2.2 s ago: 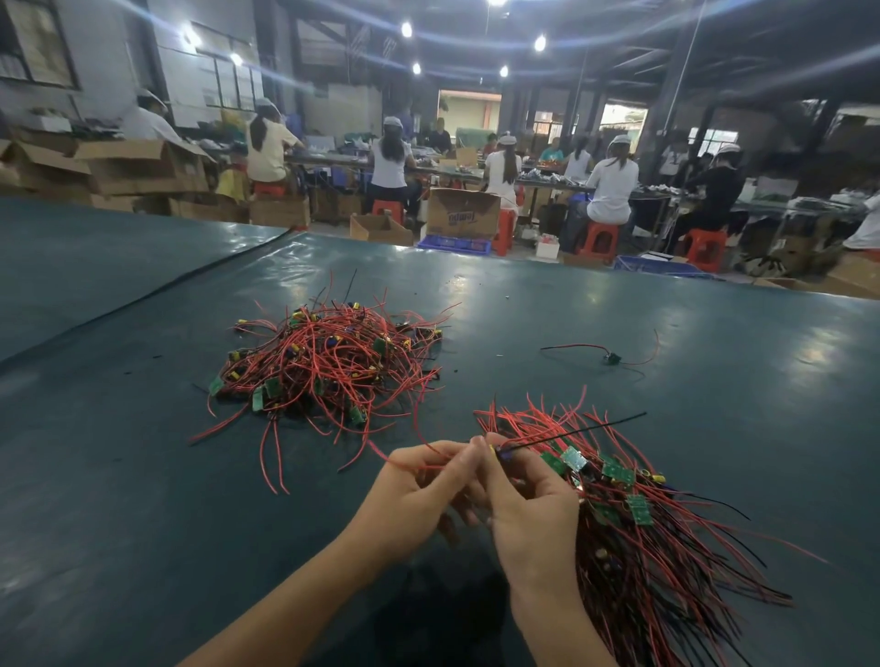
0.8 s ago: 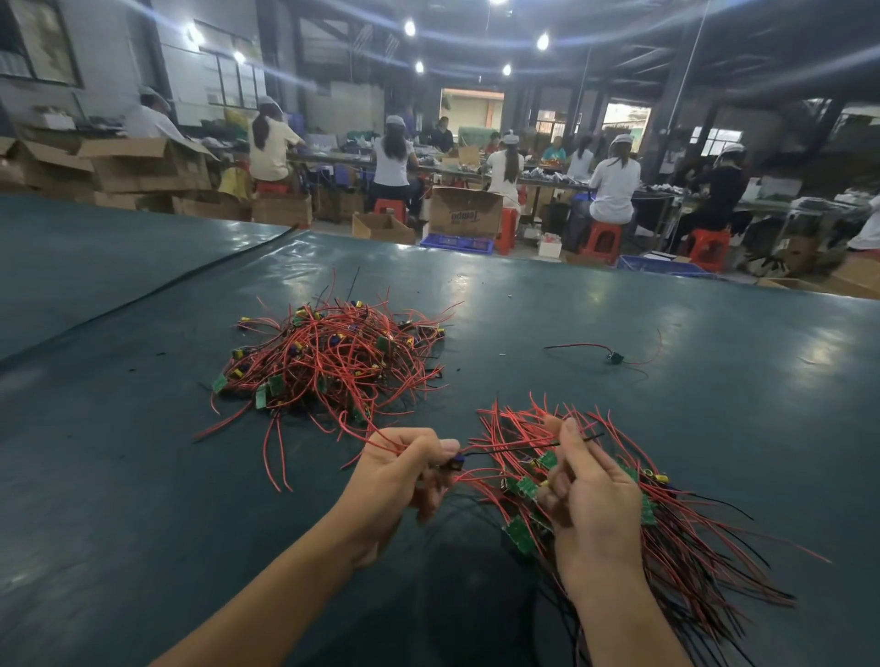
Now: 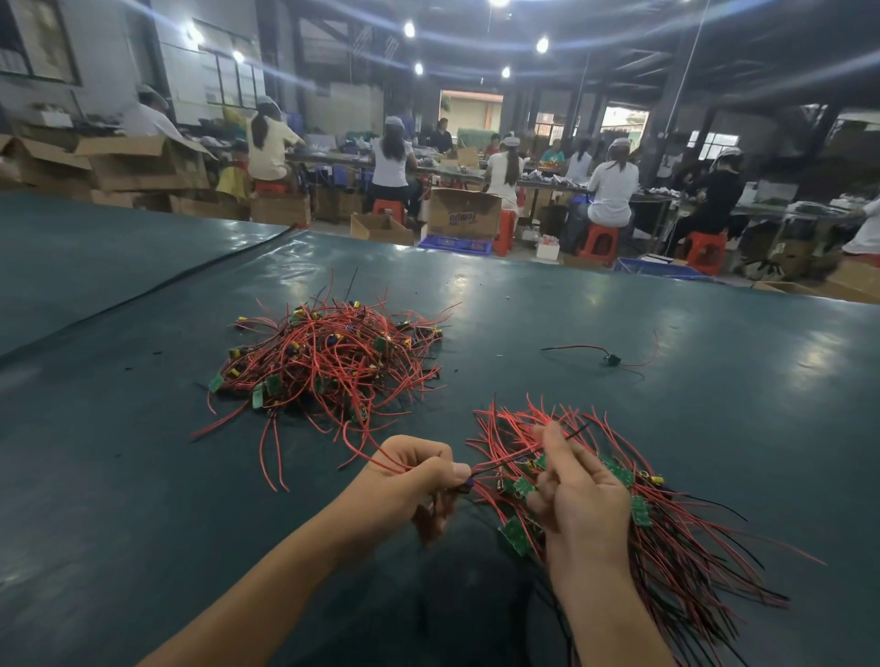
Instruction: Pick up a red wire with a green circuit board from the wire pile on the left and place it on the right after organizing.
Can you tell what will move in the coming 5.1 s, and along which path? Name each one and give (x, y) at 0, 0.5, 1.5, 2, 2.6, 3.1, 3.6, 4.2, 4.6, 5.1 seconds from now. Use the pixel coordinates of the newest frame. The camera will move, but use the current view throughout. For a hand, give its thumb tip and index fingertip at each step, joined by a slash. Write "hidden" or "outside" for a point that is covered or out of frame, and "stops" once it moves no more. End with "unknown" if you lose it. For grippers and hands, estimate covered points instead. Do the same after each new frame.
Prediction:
green circuit board with red and black wires: (463, 484) (449, 457) (445, 455) (477, 443) (447, 449) (455, 465) (467, 466) (532, 456) (585, 461) (594, 464)
left hand: (472, 472)/(445, 500) (459, 444)/(441, 476) unknown
right hand: (544, 425)/(529, 431) (512, 426)/(490, 441) (472, 438)/(441, 471) (491, 436)/(465, 443) (541, 424)/(522, 426) (466, 442)/(439, 478) (568, 416)/(516, 423) (558, 425)/(494, 463) (606, 430)/(579, 435) (578, 440)/(556, 442)

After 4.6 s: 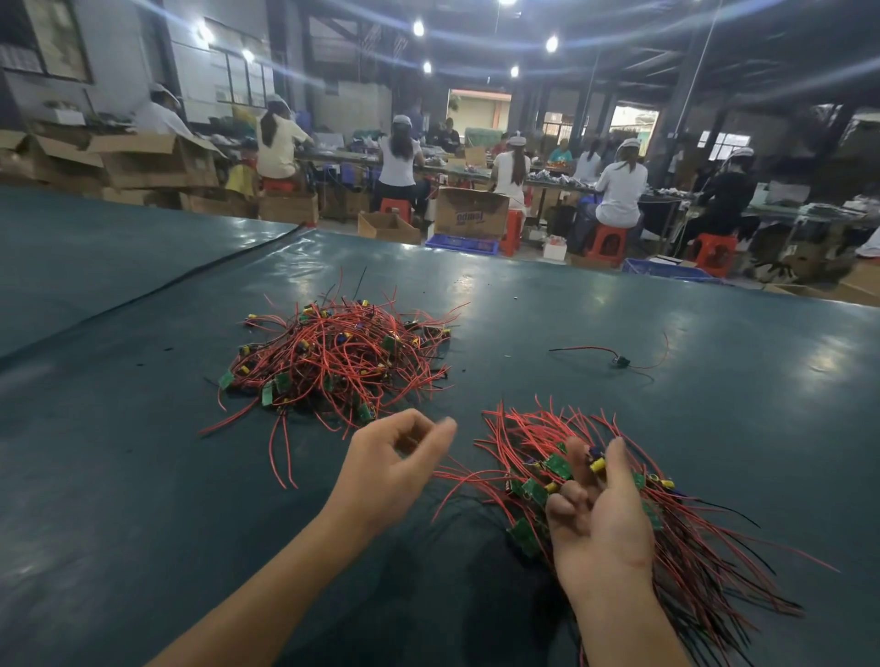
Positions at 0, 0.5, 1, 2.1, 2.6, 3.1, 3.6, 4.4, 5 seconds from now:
green circuit board with red and black wires: (524, 538) (524, 538) (524, 538) (467, 441) (473, 439) (454, 441) (470, 445) (464, 459) (467, 461)
left hand: (459, 424)/(441, 459) (458, 476)/(475, 464) (478, 539)/(509, 515) (430, 417)/(434, 410) (447, 421)/(460, 457) (430, 405)/(435, 422) (459, 427)/(464, 437) (480, 444)/(475, 487) (467, 439)/(452, 491)
right hand: (616, 433)/(589, 438) (588, 442)/(566, 444) (572, 448)/(549, 444) (463, 453)/(451, 466) (474, 449)/(459, 457) (480, 447)/(467, 453) (496, 448)/(475, 426) (480, 443)/(458, 437) (584, 430)/(563, 425)

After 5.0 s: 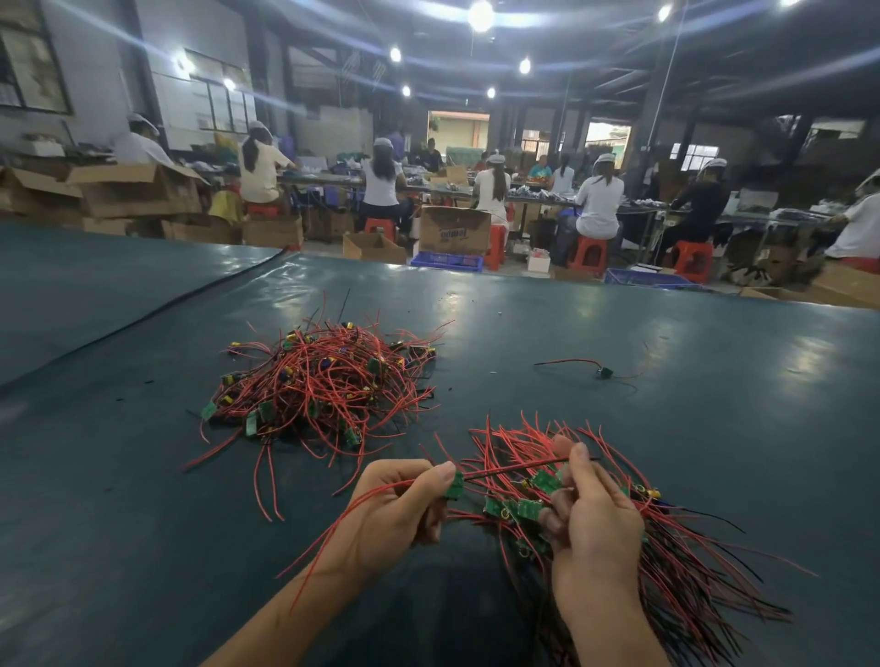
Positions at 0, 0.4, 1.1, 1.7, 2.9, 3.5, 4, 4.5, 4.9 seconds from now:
green circuit board with red and black wires: (452, 485) (455, 483) (442, 463) (447, 477) (413, 471) (418, 482) (421, 480) (487, 468) (539, 472)
left hand: (452, 463)/(439, 517) (461, 468)/(451, 521) (442, 440)/(453, 470) (466, 455)/(452, 516) (458, 458)/(427, 522) (460, 460)/(456, 522) (452, 455)/(429, 522) (409, 419)/(428, 493) (445, 483)/(445, 469)
right hand: (568, 447)/(547, 443) (461, 467)/(443, 478) (571, 430)/(548, 446) (488, 456)/(446, 469) (553, 445)/(538, 439) (462, 461)/(434, 476) (511, 445)/(468, 456) (517, 447)/(472, 459) (544, 463)/(529, 463)

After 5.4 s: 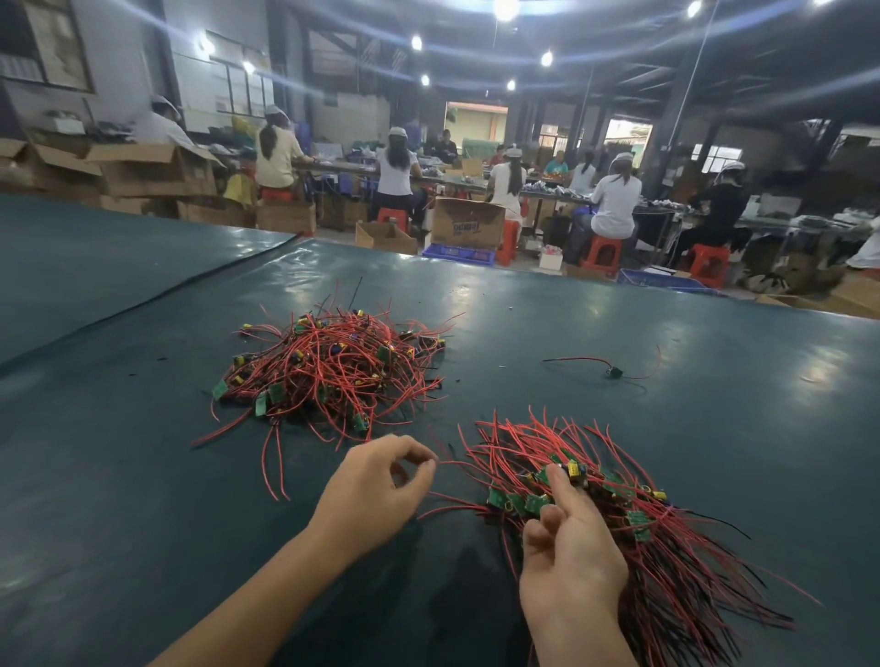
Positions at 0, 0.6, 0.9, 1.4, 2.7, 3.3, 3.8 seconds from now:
green circuit board with red and black wires: hidden hidden hidden hidden (469, 449) (480, 470) (457, 479)
left hand: (431, 462)/(437, 466) (394, 461)/(378, 424) (372, 447)/(377, 436) (443, 433)/(453, 401) (462, 445)/(459, 458) (466, 444)/(468, 454) (454, 437)/(462, 450)
right hand: (543, 467)/(555, 468) (529, 467)/(566, 451) (525, 464)/(563, 447) (453, 473)/(467, 443) (539, 437)/(517, 431) (499, 440)/(472, 446) (472, 451)/(450, 461)

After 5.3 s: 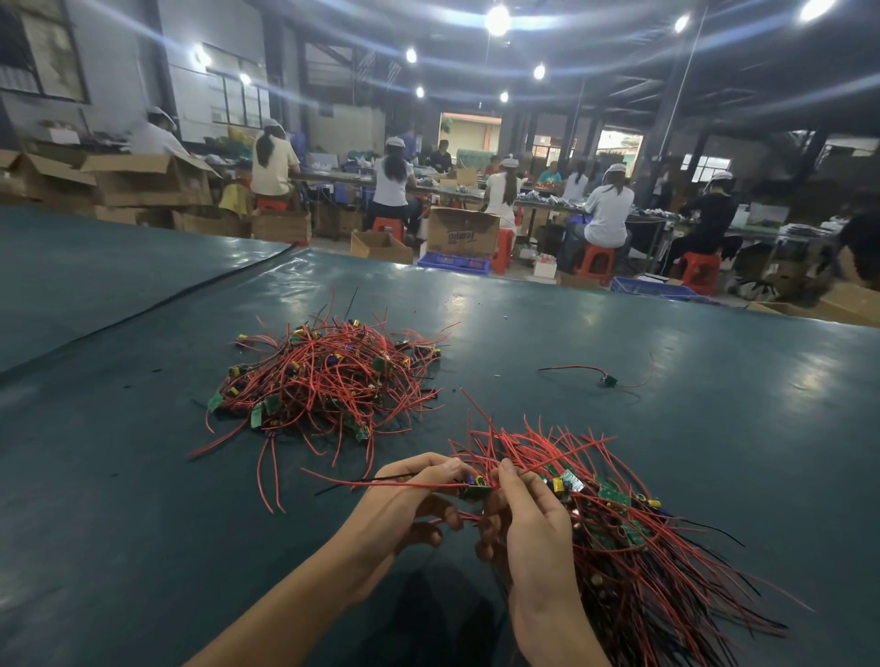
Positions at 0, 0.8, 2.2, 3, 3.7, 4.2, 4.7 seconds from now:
green circuit board with red and black wires: (474, 487) (474, 482) (464, 480) (433, 475) (446, 493) (444, 476) (481, 468)
left hand: (469, 464)/(480, 482) (485, 468)/(483, 473) (469, 455)/(477, 506) (460, 441)/(444, 491) (460, 474)/(444, 522) (462, 452)/(446, 506) (447, 438)/(495, 511)
right hand: (492, 460)/(478, 484) (492, 461)/(470, 477) (478, 459)/(447, 500) (512, 454)/(478, 461) (542, 452)/(521, 461) (482, 461)/(459, 487) (509, 450)/(481, 466)

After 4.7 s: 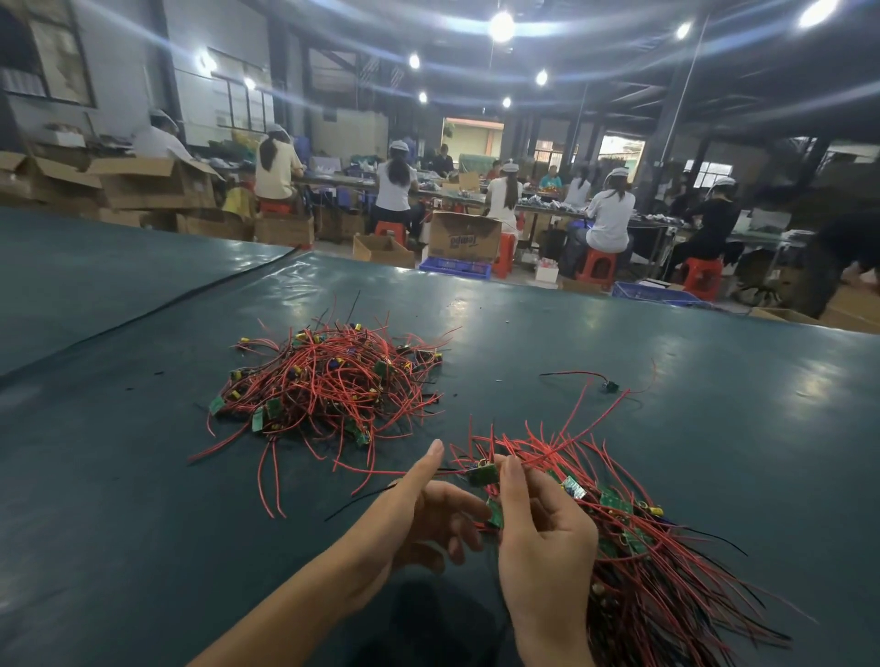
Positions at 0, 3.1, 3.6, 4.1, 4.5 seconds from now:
green circuit board with red and black wires: (483, 474) (475, 487) (468, 492) (471, 499) (466, 503)
right hand: (510, 457)/(482, 472) (486, 469)/(480, 495) (470, 468)/(453, 471) (509, 461)/(483, 462) (559, 461)/(539, 460)

